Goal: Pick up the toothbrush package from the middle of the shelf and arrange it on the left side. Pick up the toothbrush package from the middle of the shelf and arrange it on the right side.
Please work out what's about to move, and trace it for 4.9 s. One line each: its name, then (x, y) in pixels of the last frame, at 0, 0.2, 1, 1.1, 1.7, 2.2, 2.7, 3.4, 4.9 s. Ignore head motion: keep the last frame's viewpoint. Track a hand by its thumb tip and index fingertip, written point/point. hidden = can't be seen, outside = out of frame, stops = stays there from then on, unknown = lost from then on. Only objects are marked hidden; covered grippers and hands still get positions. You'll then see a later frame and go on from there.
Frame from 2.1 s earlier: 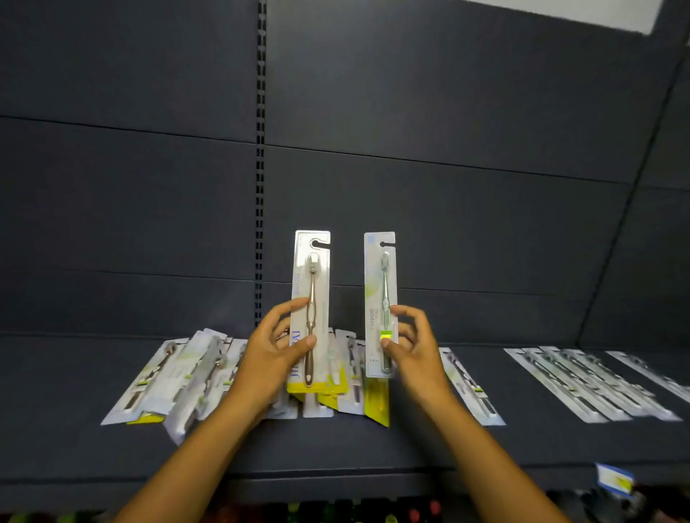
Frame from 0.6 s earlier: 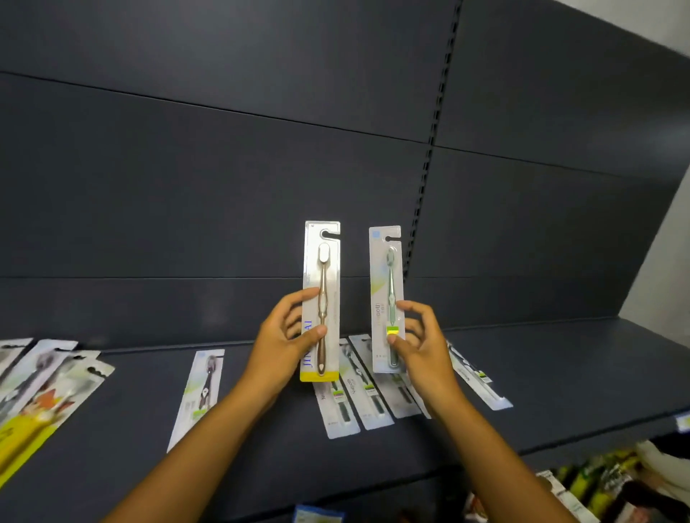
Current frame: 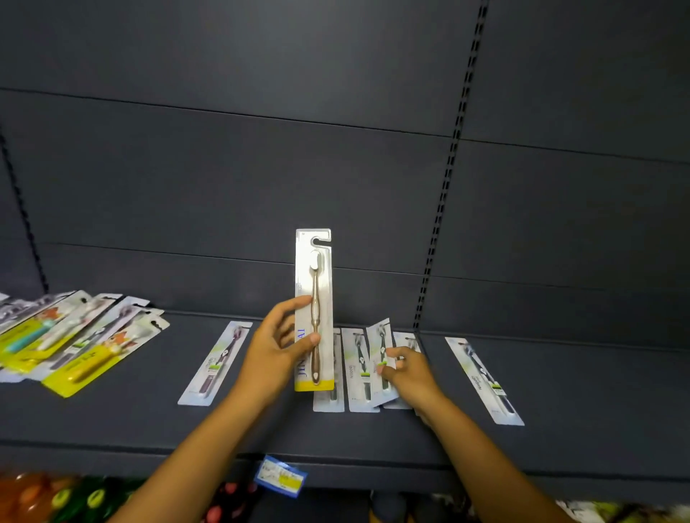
bronze toothbrush pack with yellow end: (315, 311) (308, 316) (323, 329) (331, 324) (447, 320) (584, 357) (571, 381) (575, 387) hidden
left hand: (317, 338)/(310, 302) (311, 341)/(304, 306) (326, 354)/(321, 319) (335, 348)/(331, 313) (442, 342)/(436, 310) (576, 373)/(563, 340) (579, 387)/(556, 369) (554, 363)/(527, 348) outside
right hand: (378, 368)/(383, 353) (380, 369)/(384, 355) (394, 358)/(398, 331) (399, 358)/(405, 328) (480, 349)/(484, 319) (593, 360)/(584, 328) (598, 352)/(591, 323) (578, 357)/(570, 330) outside/(25, 399)

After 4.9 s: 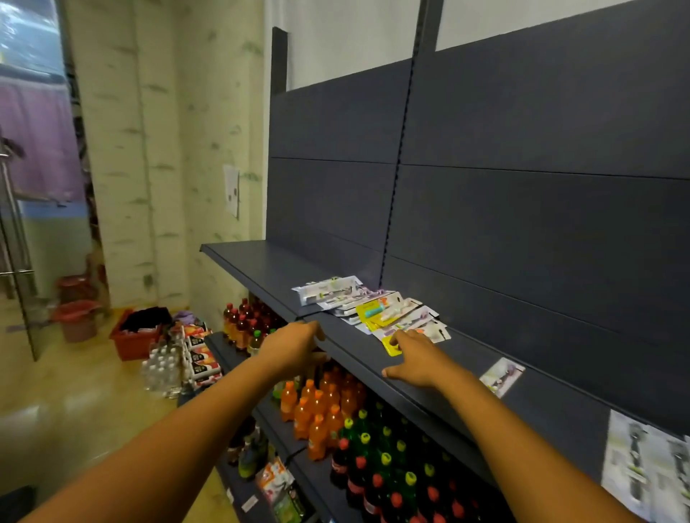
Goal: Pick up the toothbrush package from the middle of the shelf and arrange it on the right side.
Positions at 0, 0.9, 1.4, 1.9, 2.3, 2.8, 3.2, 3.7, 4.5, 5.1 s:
beige toothbrush pack: (327, 289) (327, 289) (328, 287) (329, 252) (328, 251) (323, 249) (319, 249) (326, 251) (410, 275) (496, 312)
pink toothbrush pack: hidden hidden (351, 290) (351, 290) (351, 290) (350, 289) (347, 285) (359, 268) (450, 266) (554, 305)
left hand: (329, 352)/(322, 334) (316, 282)/(313, 274) (326, 290)/(325, 283) (318, 255)/(321, 248) (317, 258)/(321, 245) (310, 261)/(314, 244) (306, 260)/(310, 243) (314, 260)/(315, 241) (396, 292)/(399, 266) (474, 333)/(480, 300)
right hand: (381, 370)/(392, 342) (343, 283)/(351, 271) (356, 279)/(370, 271) (362, 283)/(373, 276) (350, 292)/(361, 287) (344, 292)/(357, 295) (339, 290)/(352, 294) (361, 275)/(371, 267) (450, 301)/(459, 273) (550, 352)/(567, 316)

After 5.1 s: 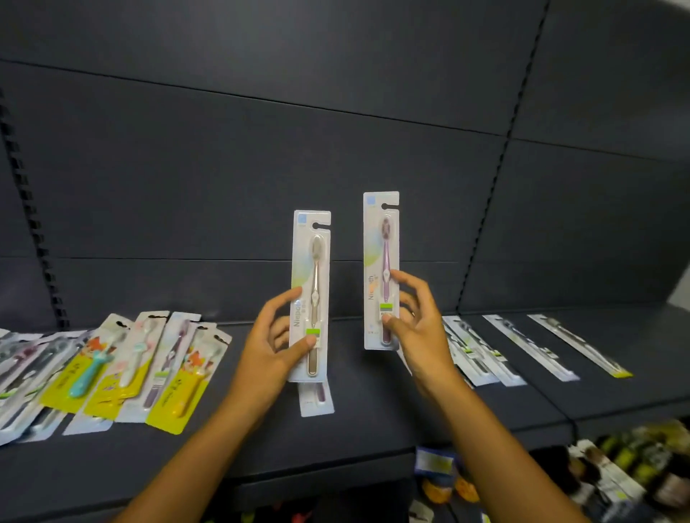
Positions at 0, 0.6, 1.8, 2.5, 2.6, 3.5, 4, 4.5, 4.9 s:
beige toothbrush pack: (310, 297) (476, 295) (529, 343) (543, 349) (542, 338) stops
pink toothbrush pack: (382, 271) (569, 278) (629, 267) (642, 280) (633, 282) (473, 293) (369, 288) (346, 343) (346, 362)
left hand: (314, 341)/(300, 294) (526, 334)/(511, 293) (591, 345)/(571, 331) (612, 343)/(584, 337) (614, 346)/(583, 336) (442, 387)/(410, 357) (333, 358)/(303, 330) (287, 368)/(265, 338) (269, 385)/(249, 353)
right hand: (389, 319)/(392, 277) (581, 322)/(587, 284) (649, 297)/(649, 270) (668, 310)/(670, 280) (662, 311)/(661, 282) (504, 336)/(503, 296) (389, 320)/(390, 282) (360, 367)/(355, 338) (355, 375)/(353, 362)

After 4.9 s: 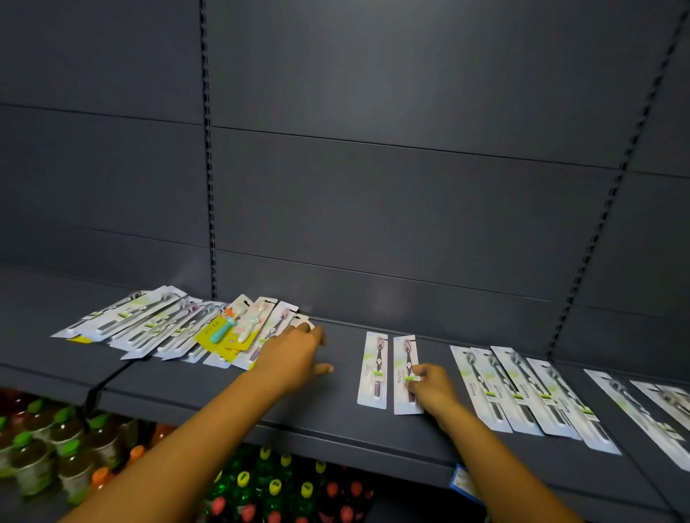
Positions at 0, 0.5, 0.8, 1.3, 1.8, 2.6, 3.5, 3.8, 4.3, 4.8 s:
green toothbrush pack: (132, 312) (132, 312) (132, 312) (132, 312) (132, 312) (118, 301) (81, 265) (72, 267) (109, 266) (169, 265)
green toothbrush pack: hidden hidden hidden hidden (189, 327) (189, 327) (189, 327) (185, 321) (203, 308) (256, 275)
left hand: (332, 363)/(322, 335) (275, 369)/(267, 344) (215, 369)/(207, 346) (128, 345)/(126, 324) (113, 317)/(111, 301) (98, 311)/(96, 301) (62, 296)/(57, 277) (54, 298)/(50, 279) (95, 297)/(94, 277) (157, 304)/(153, 258)
right hand: (410, 383)/(412, 372) (372, 375)/(373, 352) (310, 367)/(314, 335) (226, 352)/(238, 324) (203, 315)/(210, 296) (185, 315)/(200, 295) (154, 331)/(179, 328) (159, 322)/(177, 320) (189, 296)/(196, 294) (238, 301)/(244, 278)

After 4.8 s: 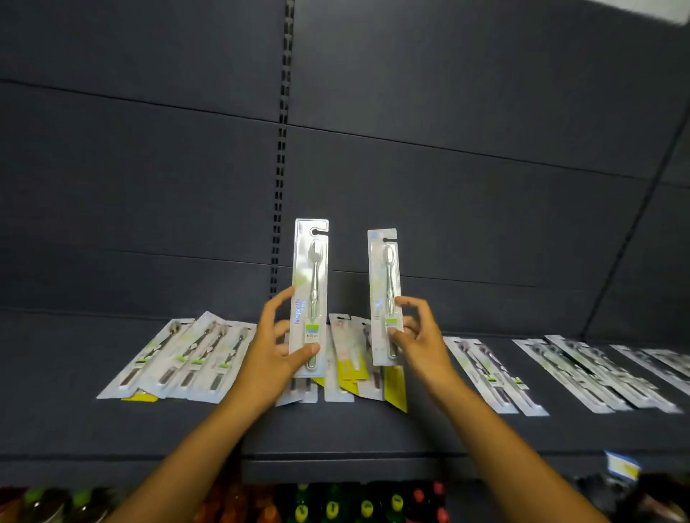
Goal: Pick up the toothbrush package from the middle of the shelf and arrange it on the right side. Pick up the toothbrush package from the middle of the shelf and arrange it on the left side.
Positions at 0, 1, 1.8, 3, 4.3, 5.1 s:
green toothbrush pack: (310, 298) (564, 303) (604, 349) (609, 368) (609, 368) hidden
green toothbrush pack: (386, 298) (606, 305) (681, 319) (660, 362) outside hidden
left hand: (317, 347)/(297, 292) (577, 344)/(559, 303) (626, 371)/(594, 341) (596, 360)/(575, 339) (559, 398)/(531, 374) (250, 452)/(226, 425)
right hand: (393, 330)/(394, 303) (611, 338)/(615, 314) (669, 341)/(667, 318) (645, 373)/(633, 360) (598, 391)/(575, 351) (333, 421)/(330, 372)

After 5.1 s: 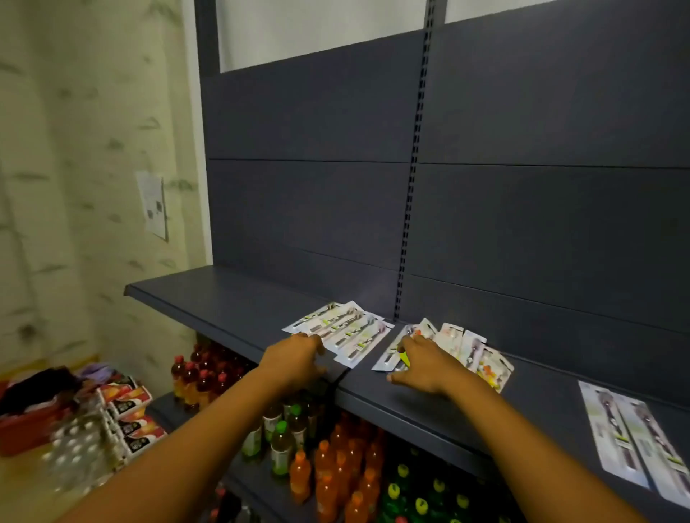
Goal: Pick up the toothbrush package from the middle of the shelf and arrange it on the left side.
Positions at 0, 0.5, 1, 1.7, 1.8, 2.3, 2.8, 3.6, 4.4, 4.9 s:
beige toothbrush pack: (329, 318) (329, 318) (329, 318) (321, 313) (319, 312) (306, 280) (298, 272) (315, 270) (489, 326) (643, 354)
beige toothbrush pack: (341, 327) (341, 327) (341, 327) (341, 327) (341, 327) (341, 327) (337, 327) (356, 283) (563, 343) outside
left hand: (328, 364)/(322, 347) (310, 324)/(307, 314) (324, 320)/(318, 308) (319, 322)/(310, 311) (315, 319)/(307, 310) (303, 299)/(298, 289) (293, 294)/(288, 282) (309, 290)/(305, 280) (478, 365)/(470, 341) (642, 400)/(625, 371)
right hand: (387, 374)/(401, 346) (338, 320)/(350, 302) (352, 311)/(366, 299) (347, 321)/(364, 308) (347, 321)/(363, 308) (334, 318)/(347, 315) (318, 317)/(340, 322) (354, 289)/(357, 280) (559, 387)/(567, 358) outside

